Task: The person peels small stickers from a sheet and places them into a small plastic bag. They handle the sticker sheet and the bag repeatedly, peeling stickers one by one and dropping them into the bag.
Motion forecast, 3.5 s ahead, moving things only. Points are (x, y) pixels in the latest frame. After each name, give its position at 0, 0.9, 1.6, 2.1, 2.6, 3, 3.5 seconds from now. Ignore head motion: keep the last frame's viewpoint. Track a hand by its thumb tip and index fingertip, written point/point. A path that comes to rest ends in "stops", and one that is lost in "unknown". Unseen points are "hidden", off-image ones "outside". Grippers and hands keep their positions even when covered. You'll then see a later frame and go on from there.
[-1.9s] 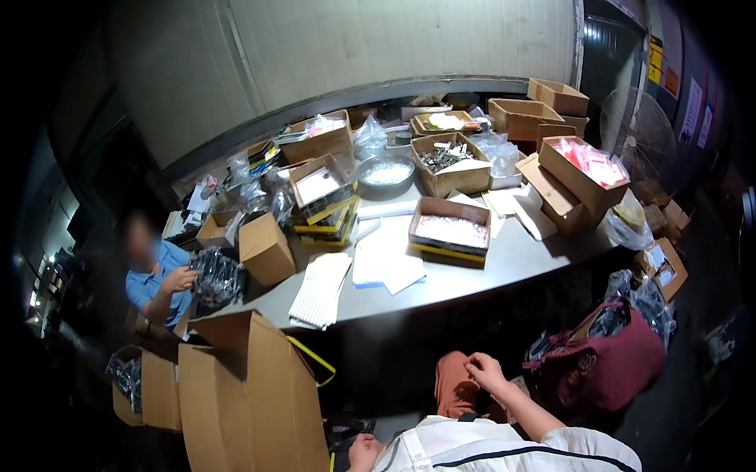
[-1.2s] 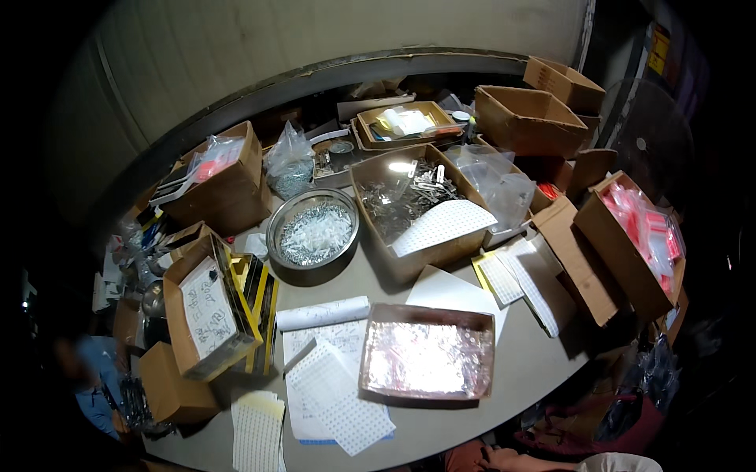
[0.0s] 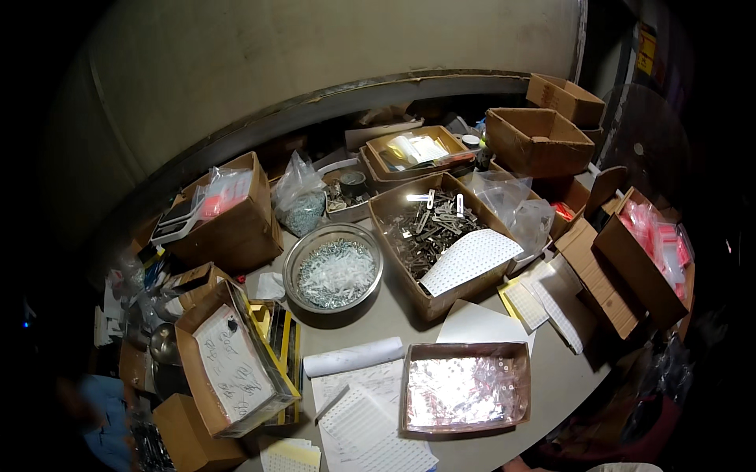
shallow cardboard box of small plastic bags: (465, 388) (465, 388) (492, 376) outside outside outside outside
left hand: (410, 436)/(409, 435) (419, 469)/(421, 468) outside outside outside outside (352, 392)/(328, 378)
right hand: outside/(504, 467) outside (546, 410)/(550, 406) outside outside (516, 464)/(512, 461) (418, 443)/(399, 434)

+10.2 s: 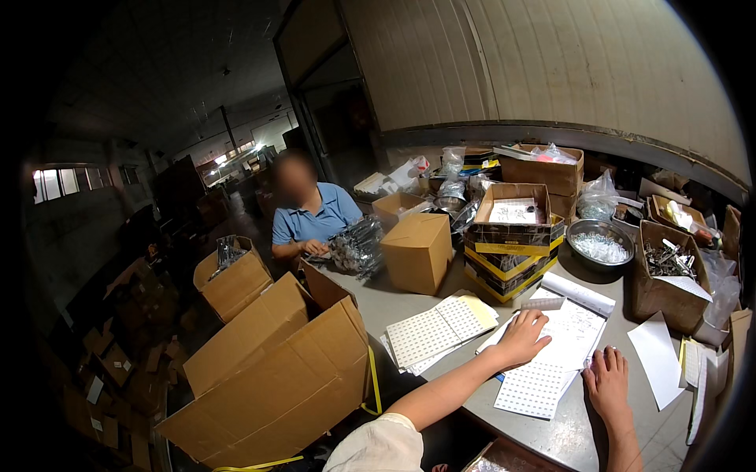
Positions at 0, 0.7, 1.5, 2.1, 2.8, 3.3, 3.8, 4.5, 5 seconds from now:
small clear plastic bags: (588, 363) (588, 363) (588, 363) (588, 363) (588, 363) (588, 363) (593, 362) (600, 360) (605, 372)

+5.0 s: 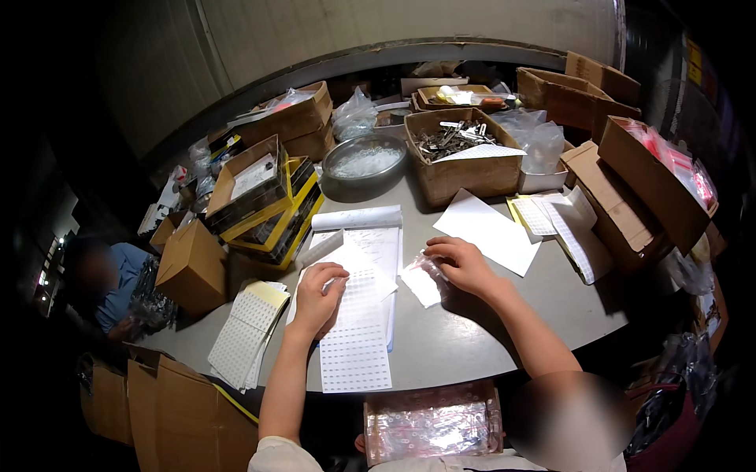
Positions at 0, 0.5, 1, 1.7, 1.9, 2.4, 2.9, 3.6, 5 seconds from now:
right hand: (434, 265)/(427, 254) (434, 270)/(424, 253) (439, 272)/(425, 255) (437, 266)/(431, 256) (441, 265)/(440, 256) (449, 264)/(445, 255) (443, 272)/(434, 254) (446, 273)/(426, 258) (429, 277)/(424, 267)

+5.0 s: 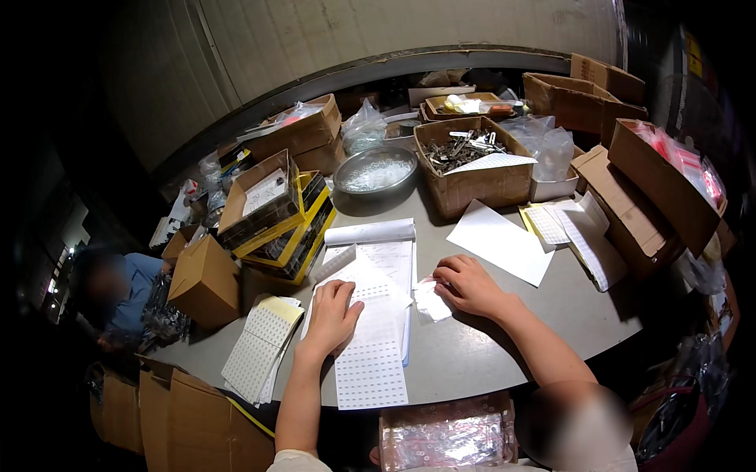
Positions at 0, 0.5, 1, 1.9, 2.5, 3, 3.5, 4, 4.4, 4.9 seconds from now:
white sheet of small round stickers: (371, 358) (374, 358) (380, 350) (390, 359) (392, 359) (396, 361) (409, 376) (430, 380) stops
left hand: (359, 307)/(352, 287) (360, 306)/(356, 295) (363, 302)/(359, 296) (381, 310)/(379, 297) (387, 310)/(385, 305) (386, 311)/(384, 305) (417, 324)/(415, 319) (439, 329)/(435, 325) stops
right hand: (444, 289)/(439, 279) (441, 289)/(435, 278) (446, 293)/(435, 281) (436, 298)/(430, 285) (429, 306)/(428, 296) (444, 296)/(439, 288) (464, 292)/(462, 286) (465, 294)/(464, 288) (465, 297)/(463, 289) (467, 298)/(466, 294)

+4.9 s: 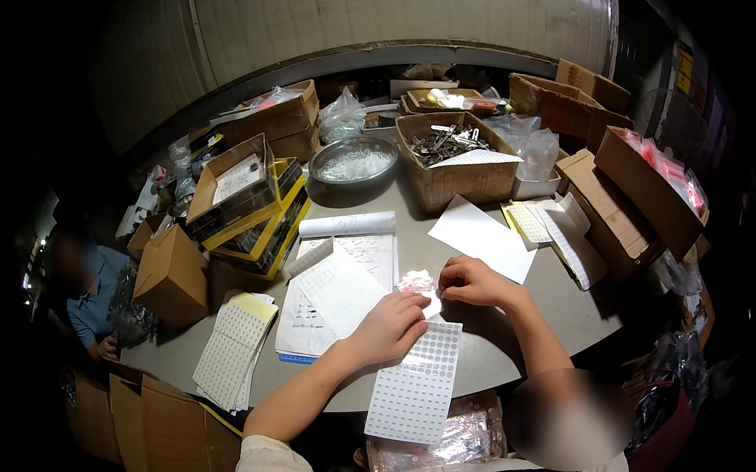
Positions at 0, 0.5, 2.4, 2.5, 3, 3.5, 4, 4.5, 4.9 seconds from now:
white sheet of small round stickers: (415, 381) (414, 380) (422, 369) (422, 373) (425, 388) (415, 373) (404, 385) (401, 388) (412, 371)
left hand: (425, 328)/(420, 321) (424, 328)/(419, 322) (401, 315)/(404, 316) (403, 317)/(405, 320) (419, 340)/(423, 325) (414, 324)/(416, 314) (415, 335)/(420, 324) (414, 331)/(417, 321) (407, 316)/(404, 317)
right hand: (450, 295)/(448, 291) (448, 297)/(447, 291) (471, 361)/(472, 351) (479, 403)/(478, 396) (445, 348)/(443, 331) (462, 337)/(463, 319) (436, 335)/(430, 326) (445, 344)/(439, 326) (475, 431)/(470, 421)

